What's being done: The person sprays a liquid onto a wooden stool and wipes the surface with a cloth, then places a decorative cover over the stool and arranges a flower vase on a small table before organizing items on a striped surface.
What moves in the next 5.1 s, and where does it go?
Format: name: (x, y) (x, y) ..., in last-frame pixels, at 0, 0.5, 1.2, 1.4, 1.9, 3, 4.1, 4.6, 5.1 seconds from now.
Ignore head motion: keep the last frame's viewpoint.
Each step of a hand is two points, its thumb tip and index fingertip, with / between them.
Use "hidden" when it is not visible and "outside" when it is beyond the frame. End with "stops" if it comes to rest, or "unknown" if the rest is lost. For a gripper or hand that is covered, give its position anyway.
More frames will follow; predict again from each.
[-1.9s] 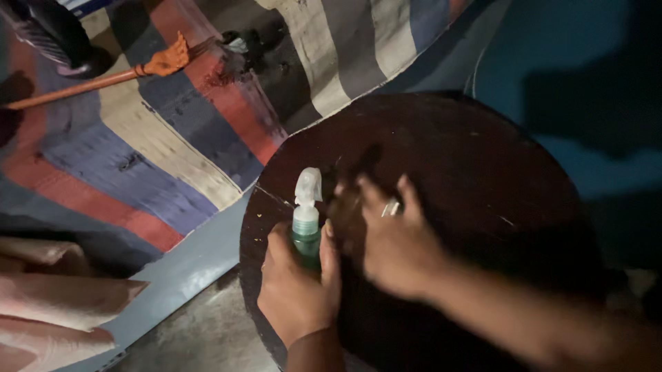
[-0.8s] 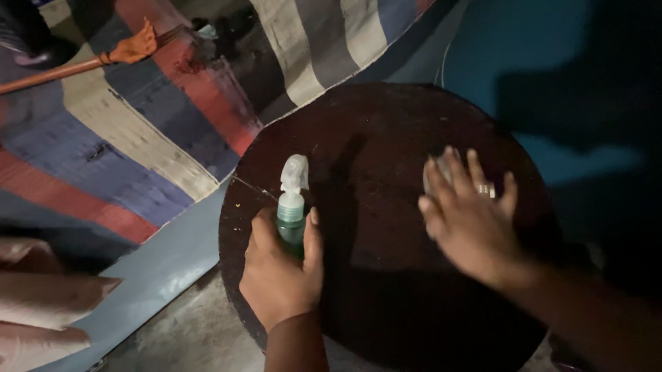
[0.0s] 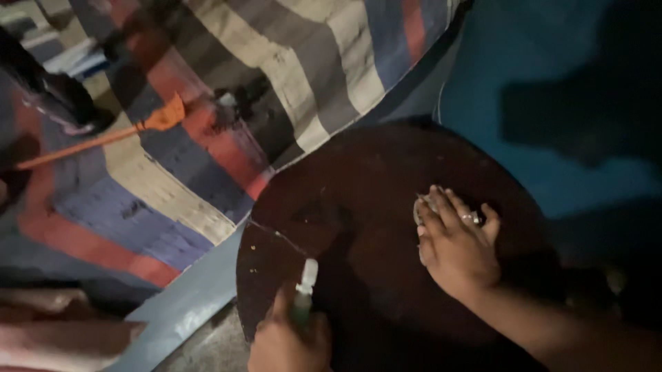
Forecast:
green spray bottle: (303, 297) (311, 303) (243, 337) (247, 334) (243, 338) (260, 326) (295, 297) (339, 304) (360, 326)
small grey wiping cloth: (427, 212) (428, 211) (341, 220) (317, 223) (267, 304) (370, 161) hidden hidden (508, 243)
left hand: (319, 323)/(285, 278) (323, 324)/(287, 287) (270, 331)/(231, 335) (266, 322)/(233, 333) (252, 340)/(222, 338) (257, 337)/(234, 323) (302, 310)/(275, 290) (352, 290)/(319, 283) (377, 304)/(346, 298)
right hand: (426, 229)/(422, 201) (425, 234)/(423, 204) (298, 360)/(283, 342) (331, 235)/(314, 218) (285, 334)/(259, 303) (364, 165)/(358, 138) (463, 276)/(440, 237) outside/(355, 351) (502, 260)/(491, 221)

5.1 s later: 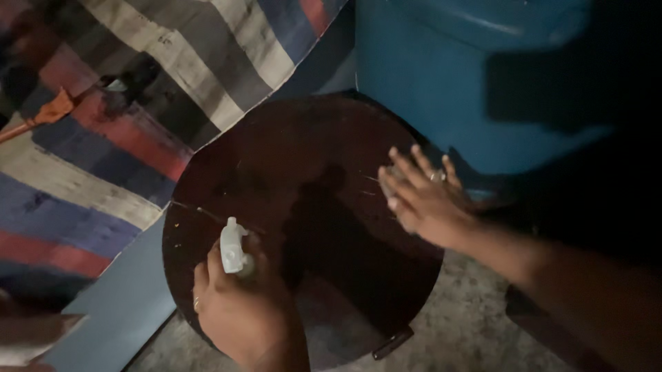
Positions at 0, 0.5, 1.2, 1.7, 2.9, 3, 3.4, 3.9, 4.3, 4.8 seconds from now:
green spray bottle: (239, 257) (199, 319) (161, 366) outside (138, 348) (150, 336) (177, 317) (182, 265) (188, 253) (188, 253)
small grey wiping cloth: (398, 183) (379, 222) (352, 279) hidden (353, 214) (363, 204) (278, 285) (323, 193) stops
left hand: (250, 237)/(227, 238) (229, 275)/(212, 288) (205, 310)/(190, 324) (140, 316)/(117, 324) (191, 285)/(168, 292) (207, 282)/(176, 280) (242, 298)/(207, 299) (239, 271)/(188, 275) (250, 272)/(195, 305) (252, 274)/(200, 305)
right hand: (392, 197)/(385, 167) (317, 356)/(312, 288) (383, 306)/(329, 287) outside (350, 245)/(342, 205) (352, 233)/(353, 192) (281, 341)/(277, 304) (319, 225)/(313, 194) stops

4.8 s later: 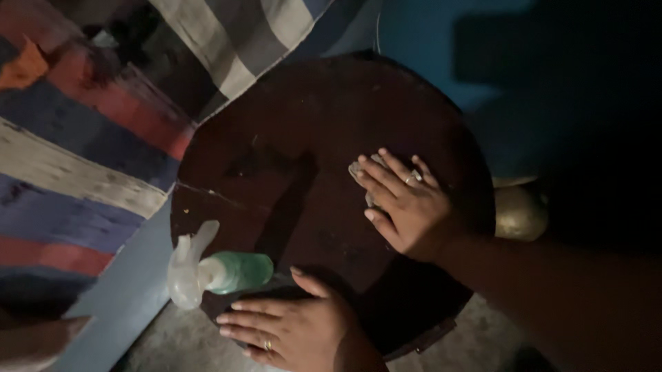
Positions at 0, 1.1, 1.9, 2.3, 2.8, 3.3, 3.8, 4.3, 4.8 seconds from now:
small grey wiping cloth: (368, 174) (375, 178) (381, 162) (387, 201) (374, 196) (340, 250) (369, 193) (350, 209) (370, 250)
left hand: (290, 271)/(229, 309) (359, 230)/(315, 204) (363, 220)/(324, 194) (368, 221)/(329, 196) (327, 295)/(281, 301) (320, 287)/(262, 301) (324, 273)/(265, 286) (324, 273)/(266, 285) (321, 278)/(267, 284)
right hand: (371, 213)/(359, 171) (379, 213)/(366, 179) (391, 200)/(374, 169) (398, 234)/(372, 203) (385, 229)/(358, 197) (359, 278)/(322, 263) (384, 222)/(350, 191) (362, 233)/(324, 199) (382, 295)/(349, 251)

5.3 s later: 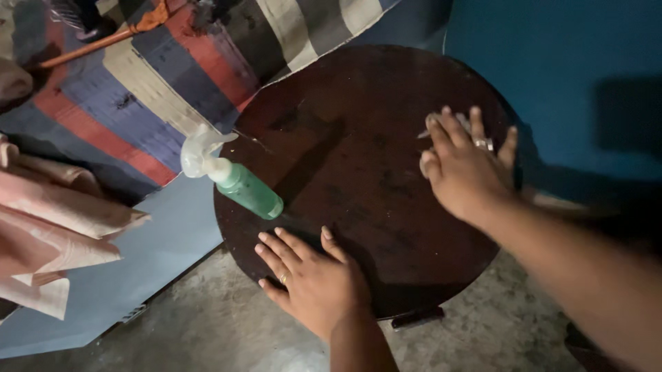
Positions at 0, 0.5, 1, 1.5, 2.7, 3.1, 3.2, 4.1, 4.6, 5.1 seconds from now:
green spray bottle: (235, 181) (235, 181) (235, 181) (235, 181) (235, 181) (235, 181) (235, 181) (213, 163) (201, 158) (208, 160)
small grey wiping cloth: (445, 134) (368, 189) (351, 181) (365, 193) (458, 188) (375, 213) (418, 153) (403, 116) (282, 212) (368, 87)
left hand: (322, 231)/(273, 229) (323, 234)/(270, 232) (328, 226)/(277, 210) (332, 231)/(286, 215) (331, 231)/(289, 214) (330, 230)/(287, 212) (330, 228)/(288, 211) (260, 179)/(226, 174) (244, 167)/(219, 167) (248, 169)/(222, 167)
right hand: (428, 150)/(431, 114) (359, 233)/(349, 185) (350, 215)/(342, 177) (363, 223)/(352, 183) (453, 205)/(451, 165) (388, 236)/(371, 197) (416, 174)/(410, 137) (392, 130)/(392, 94) (279, 218)/(269, 188) (364, 91)/(379, 61)

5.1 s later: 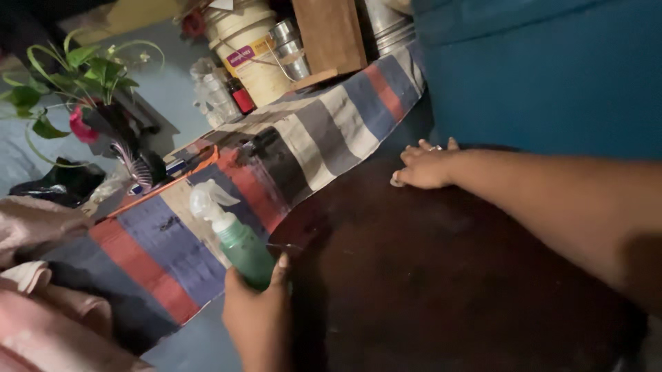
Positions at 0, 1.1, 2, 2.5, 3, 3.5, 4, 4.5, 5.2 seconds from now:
green spray bottle: (238, 242) (181, 259) (208, 258) (212, 259) (203, 255) (198, 254) (198, 254) (210, 247) (217, 239)
small grey wiping cloth: (399, 178) (301, 321) (397, 197) (339, 310) (310, 211) (412, 157) (475, 179) (346, 301) (472, 218)
left hand: (282, 258)/(254, 265) (238, 266)/(209, 286) (258, 264)/(229, 286) (257, 265)/(229, 289) (256, 261)/(229, 288) (257, 258)/(229, 282) (254, 254)/(221, 273) (257, 255)/(223, 272) (255, 250)/(228, 261)
right hand: (396, 178)/(404, 156) (315, 334)/(316, 309) (392, 207)/(390, 172) (339, 325)/(314, 276) (304, 218)/(310, 198) (407, 161)/(414, 138) (478, 180)/(477, 148) (340, 310)/(335, 254) (477, 228)/(458, 182)

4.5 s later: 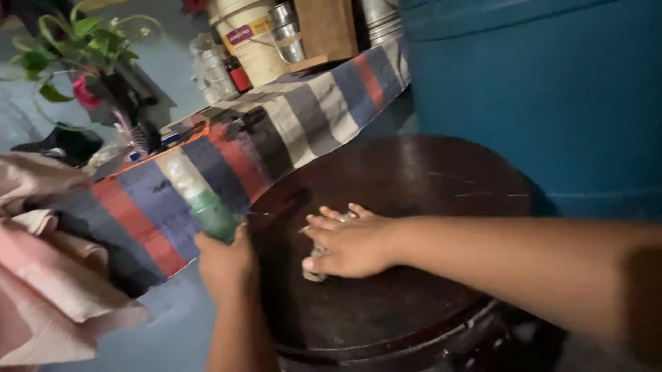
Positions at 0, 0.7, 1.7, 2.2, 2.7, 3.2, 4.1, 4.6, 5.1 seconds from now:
green spray bottle: (205, 205) (204, 204) (168, 203) (266, 200) (266, 198) (242, 214) outside outside outside
small grey wiping cloth: (316, 261) (425, 200) (254, 313) (431, 246) (412, 255) (408, 298) outside outside outside
left hand: (243, 222)/(212, 236) (241, 220)/(217, 230) (216, 218)/(189, 235) (302, 216)/(275, 219) (305, 217)/(281, 226) (286, 226)/(277, 229) outside outside outside
right hand: (309, 266)/(310, 225) (425, 207)/(417, 171) (273, 324)/(286, 308) (427, 247)/(404, 208) (406, 261)/(402, 210) (333, 339)/(311, 304) outside outside outside

